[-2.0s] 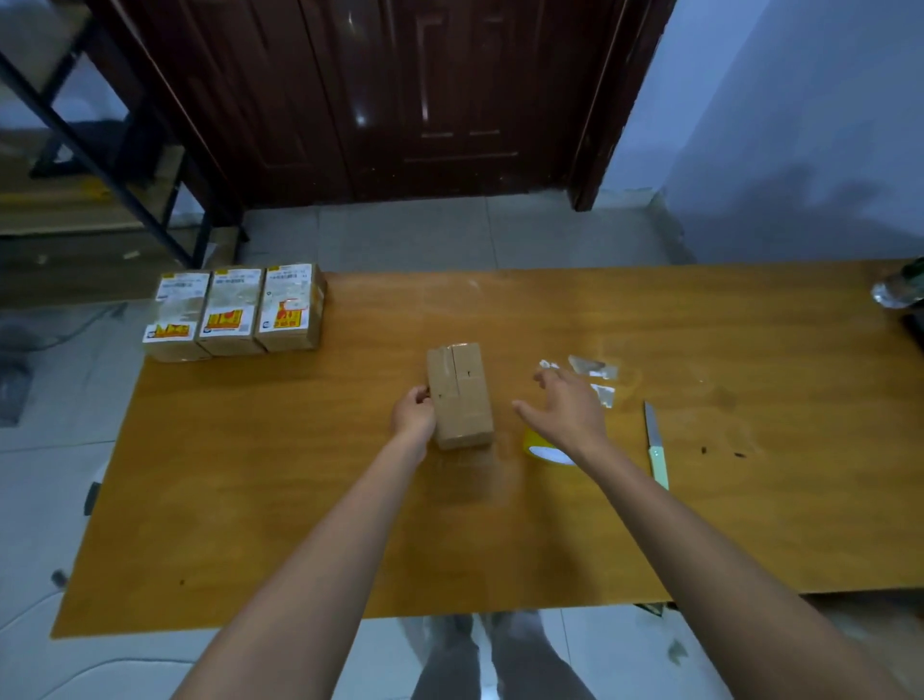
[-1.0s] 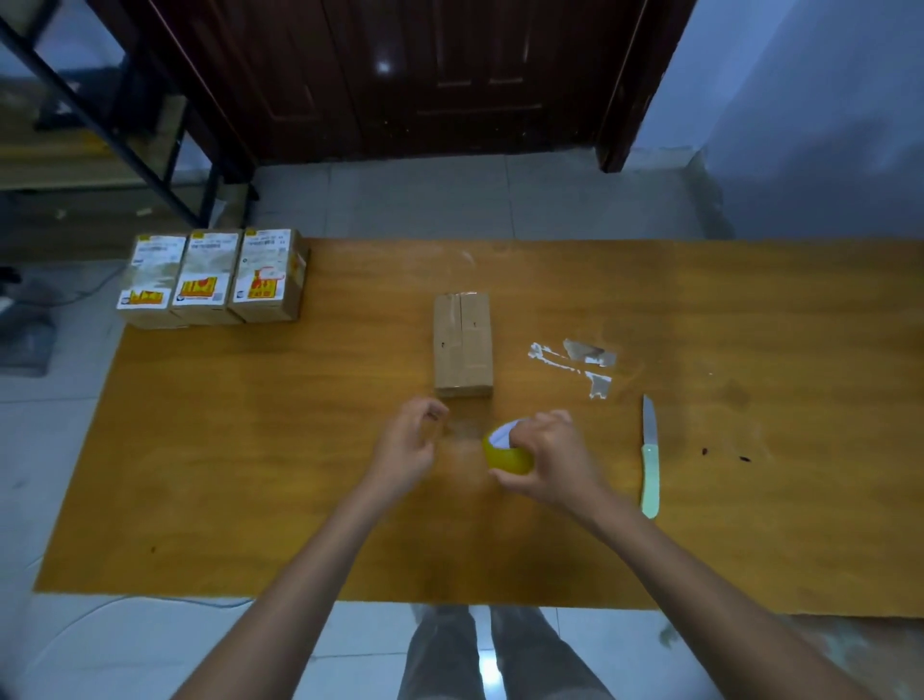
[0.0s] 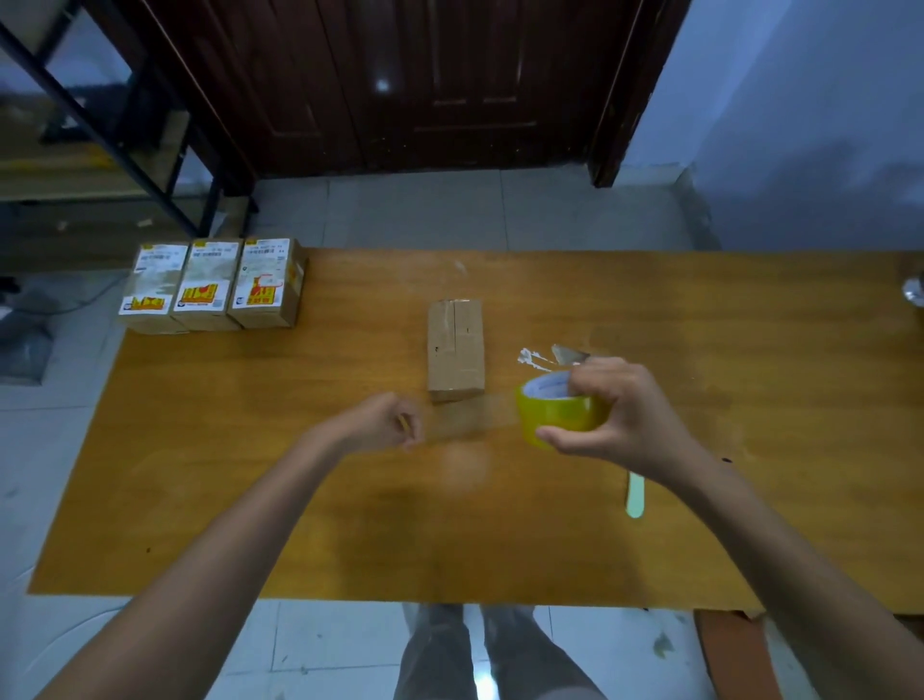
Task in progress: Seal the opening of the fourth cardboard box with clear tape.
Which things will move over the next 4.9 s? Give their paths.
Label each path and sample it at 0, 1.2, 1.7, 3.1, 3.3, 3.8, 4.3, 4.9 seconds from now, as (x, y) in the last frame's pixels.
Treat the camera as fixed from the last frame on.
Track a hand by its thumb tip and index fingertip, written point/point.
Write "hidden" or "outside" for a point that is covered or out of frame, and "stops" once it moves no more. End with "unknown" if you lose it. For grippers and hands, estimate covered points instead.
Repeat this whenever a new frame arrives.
small brown cardboard box: (456, 349) (456, 349) (456, 349) (465, 348) (467, 345) (468, 345) (440, 326) (427, 414)
yellowish roll of clear tape: (560, 408) (545, 323) (540, 324) (544, 343) (541, 344) (551, 342) (554, 321) (528, 423)
left hand: (404, 440)/(416, 446) (410, 341)/(404, 351) (412, 340)/(407, 351) (470, 371)/(412, 337) (500, 373)/(430, 324) (492, 374)/(433, 327) (467, 358)/(385, 296) (453, 449)/(394, 397)
right hand: (537, 429)/(582, 415) (527, 312)/(558, 309) (524, 314)/(548, 315) (527, 327)/(557, 320) (524, 328)/(557, 325) (531, 333)/(569, 323) (572, 339)/(591, 314) (542, 431)/(543, 402)

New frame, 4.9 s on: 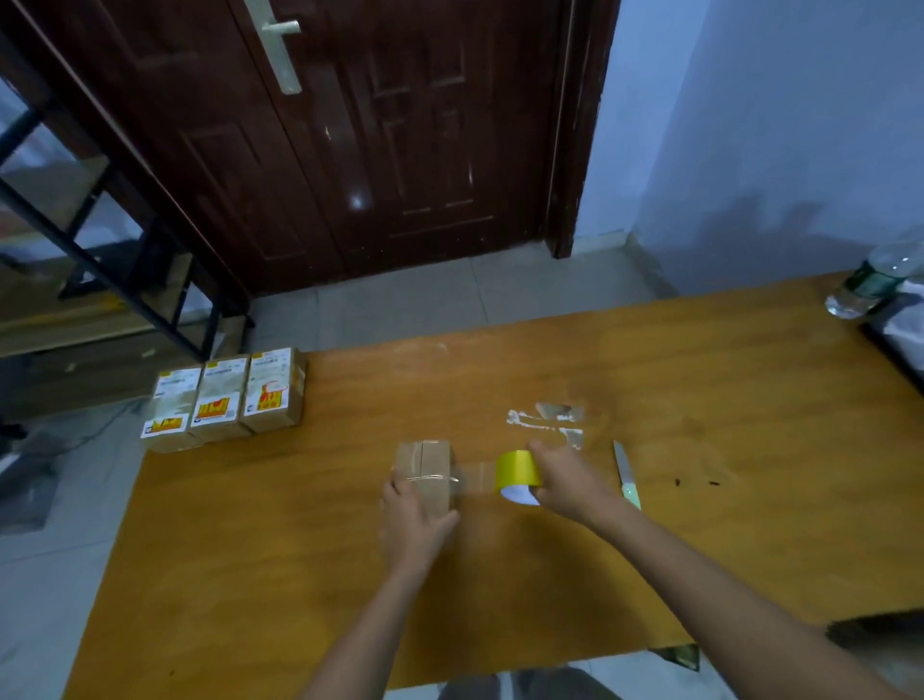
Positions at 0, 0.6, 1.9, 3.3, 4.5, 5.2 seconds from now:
small brown cardboard box: (430, 483) (444, 519) (447, 517) (440, 522) stops
yellowish roll of clear tape: (521, 476) (517, 492) (560, 487) (551, 481) stops
knife with pale green handle: (627, 482) (627, 482) (627, 482) (652, 474) (466, 536) (466, 532)
left hand: (458, 513)/(398, 473) (444, 460)/(433, 459) (438, 461)/(429, 468) (428, 468)/(415, 478) stops
right hand: (535, 481)/(531, 454) (540, 505)/(532, 476) (579, 508)/(582, 472) (645, 483)/(653, 489) (461, 554)/(471, 545) (461, 551)/(474, 536)

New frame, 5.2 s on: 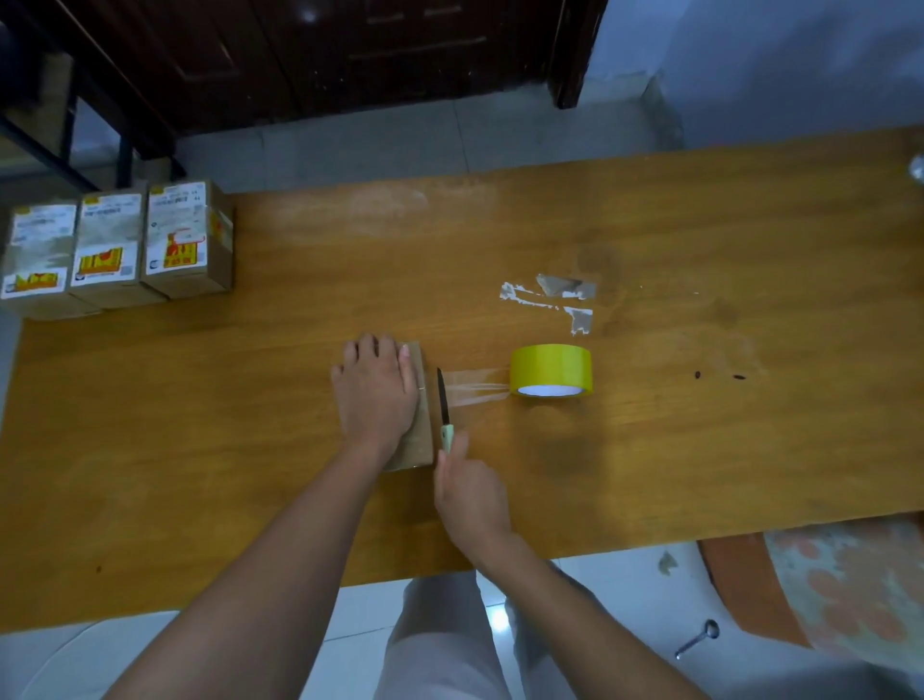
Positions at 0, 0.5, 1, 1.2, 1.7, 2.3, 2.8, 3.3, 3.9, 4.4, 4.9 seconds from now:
small brown cardboard box: (413, 414) (413, 414) (415, 413) (416, 411) (413, 413) (392, 407) (390, 399) (390, 400) (364, 349) (377, 324) (420, 292)
knife with pale green handle: (446, 426) (449, 433) (444, 432) (449, 435) (644, 337) (636, 350) stops
left hand: (398, 349)/(386, 355) (398, 348)/(386, 356) (397, 349)/(384, 359) (397, 349)/(385, 358) (398, 350)/(387, 360) (339, 370)/(310, 356) (386, 413)/(344, 379) (377, 376)/(357, 375) (316, 313)/(323, 328) (361, 289)/(350, 295) (418, 258)/(386, 276)
right hand: (440, 447)/(455, 429) (440, 457)/(455, 435) (442, 450)/(452, 445) (444, 458)/(455, 450) (643, 351)/(653, 343) (444, 410)/(455, 366) (406, 422)/(434, 368) (389, 388)/(418, 386) (428, 316)/(415, 336) (391, 294)/(433, 316) (408, 262)/(477, 264)

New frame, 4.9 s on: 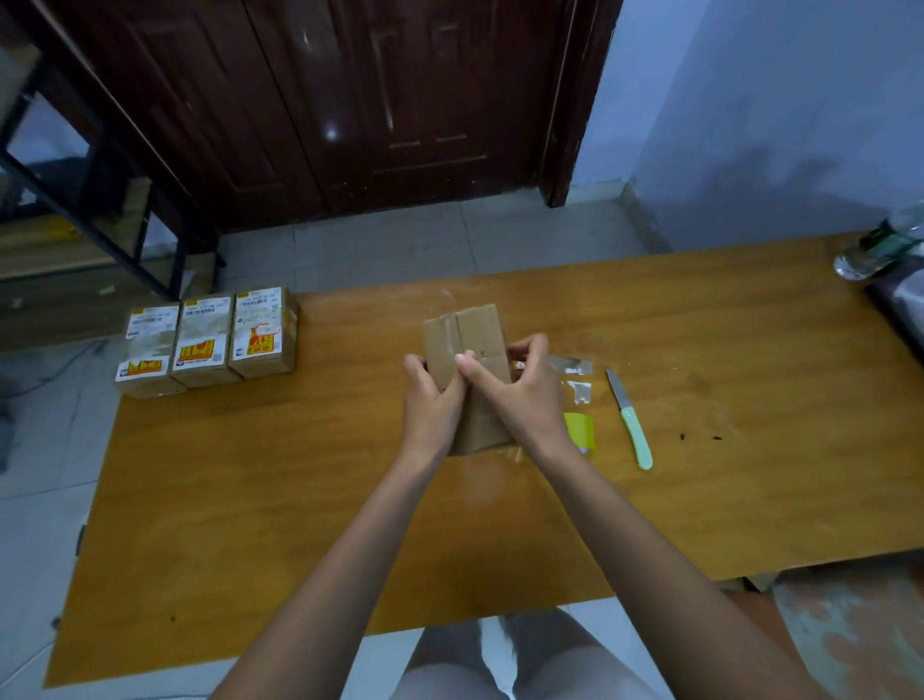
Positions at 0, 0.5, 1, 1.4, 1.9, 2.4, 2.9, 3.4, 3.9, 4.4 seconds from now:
small brown cardboard box: (471, 378) (483, 399) (461, 475) (428, 488) (432, 467) stops
yellowish roll of clear tape: (576, 433) (576, 433) (576, 433) (554, 435) (553, 436) (572, 414) (606, 405) (512, 448) (503, 449) (498, 449)
left hand: (465, 353)/(439, 364) (438, 372)/(446, 391) (428, 452)/(433, 466) (397, 465)/(397, 478) (497, 449)/(529, 417) (500, 437)/(510, 437) (477, 461)/(482, 461) (398, 471)/(397, 479) (392, 463)/(385, 457) (391, 465)/(383, 460)
right hand: (461, 357)/(505, 355) (506, 365)/(515, 394) (481, 443)/(488, 459) (534, 421)/(571, 429) (535, 433)/(581, 438) (552, 412)/(604, 417) (602, 394)/(644, 408) (502, 442)/(516, 425) (489, 454)/(520, 411) (483, 455)/(516, 414)

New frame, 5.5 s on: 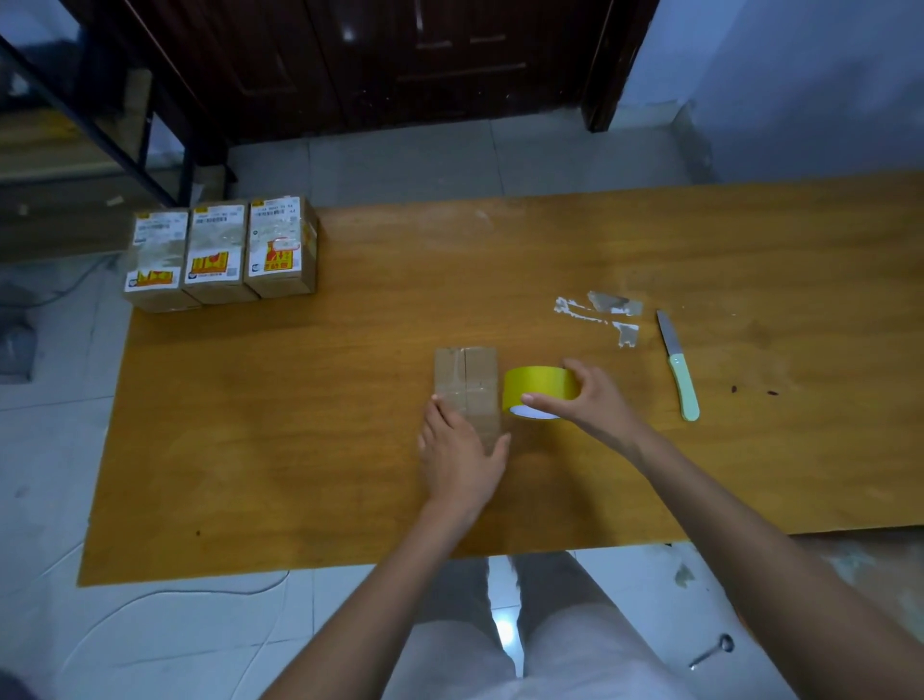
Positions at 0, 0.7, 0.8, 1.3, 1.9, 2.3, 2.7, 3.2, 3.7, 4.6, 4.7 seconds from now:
small brown cardboard box: (468, 395) (464, 358) (461, 348) (443, 322) (482, 297) (486, 260) (512, 207) (557, 275) (515, 276) (521, 276) (529, 277)
yellowish roll of clear tape: (539, 393) (548, 361) (545, 350) (603, 333) (587, 329) (574, 302) (585, 257) (609, 259) (633, 241) (676, 273) (668, 281)
left hand: (502, 427)/(432, 392) (498, 396)/(417, 363) (496, 382)/(416, 349) (475, 349)/(397, 312) (491, 324)/(436, 299) (474, 296)/(493, 275) (445, 225)/(516, 186) (502, 285)/(512, 286) (543, 285)/(486, 270) (552, 309)/(515, 279) (555, 311)/(523, 281)
right hand: (525, 398)/(556, 358) (560, 386)/(574, 356) (562, 372)/(567, 339) (624, 345)/(621, 311) (608, 335)/(608, 304) (606, 310)/(601, 276) (583, 259)/(592, 230) (594, 272)/(613, 233) (675, 266)/(663, 215) (745, 272)/(713, 241) (743, 287)/(712, 258)

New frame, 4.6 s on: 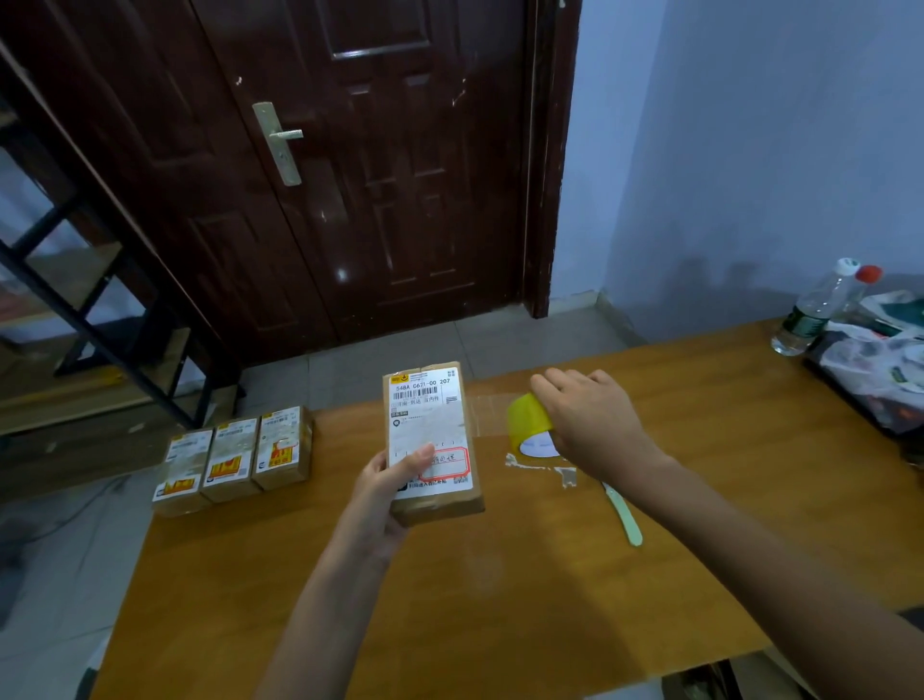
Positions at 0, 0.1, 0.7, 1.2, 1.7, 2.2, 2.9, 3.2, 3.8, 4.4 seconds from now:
small brown cardboard box: (432, 442) (434, 442) (446, 434) (453, 420) (439, 421) (406, 413) (394, 414) (402, 394) (431, 387) (445, 417)
yellowish roll of clear tape: (536, 426) (532, 431) (505, 441) (499, 435) (487, 409) (540, 383) (516, 383) (510, 407) (496, 407) (504, 436)
left hand: (448, 458)/(437, 444) (445, 459)/(441, 444) (433, 456)/(451, 435) (447, 436)/(441, 437) (435, 399)/(461, 417) (377, 400)/(410, 401) (368, 399)/(401, 399) (359, 385)/(406, 378) (386, 376)/(445, 371) (413, 408)/(426, 418)
right hand: (574, 419)/(550, 404) (577, 428)/(551, 414) (531, 436)/(508, 422) (515, 433)/(510, 421) (499, 420)/(490, 375) (564, 380)/(545, 359) (560, 379)/(534, 353) (557, 407)/(523, 382) (534, 408)/(506, 380) (524, 409)/(511, 405)

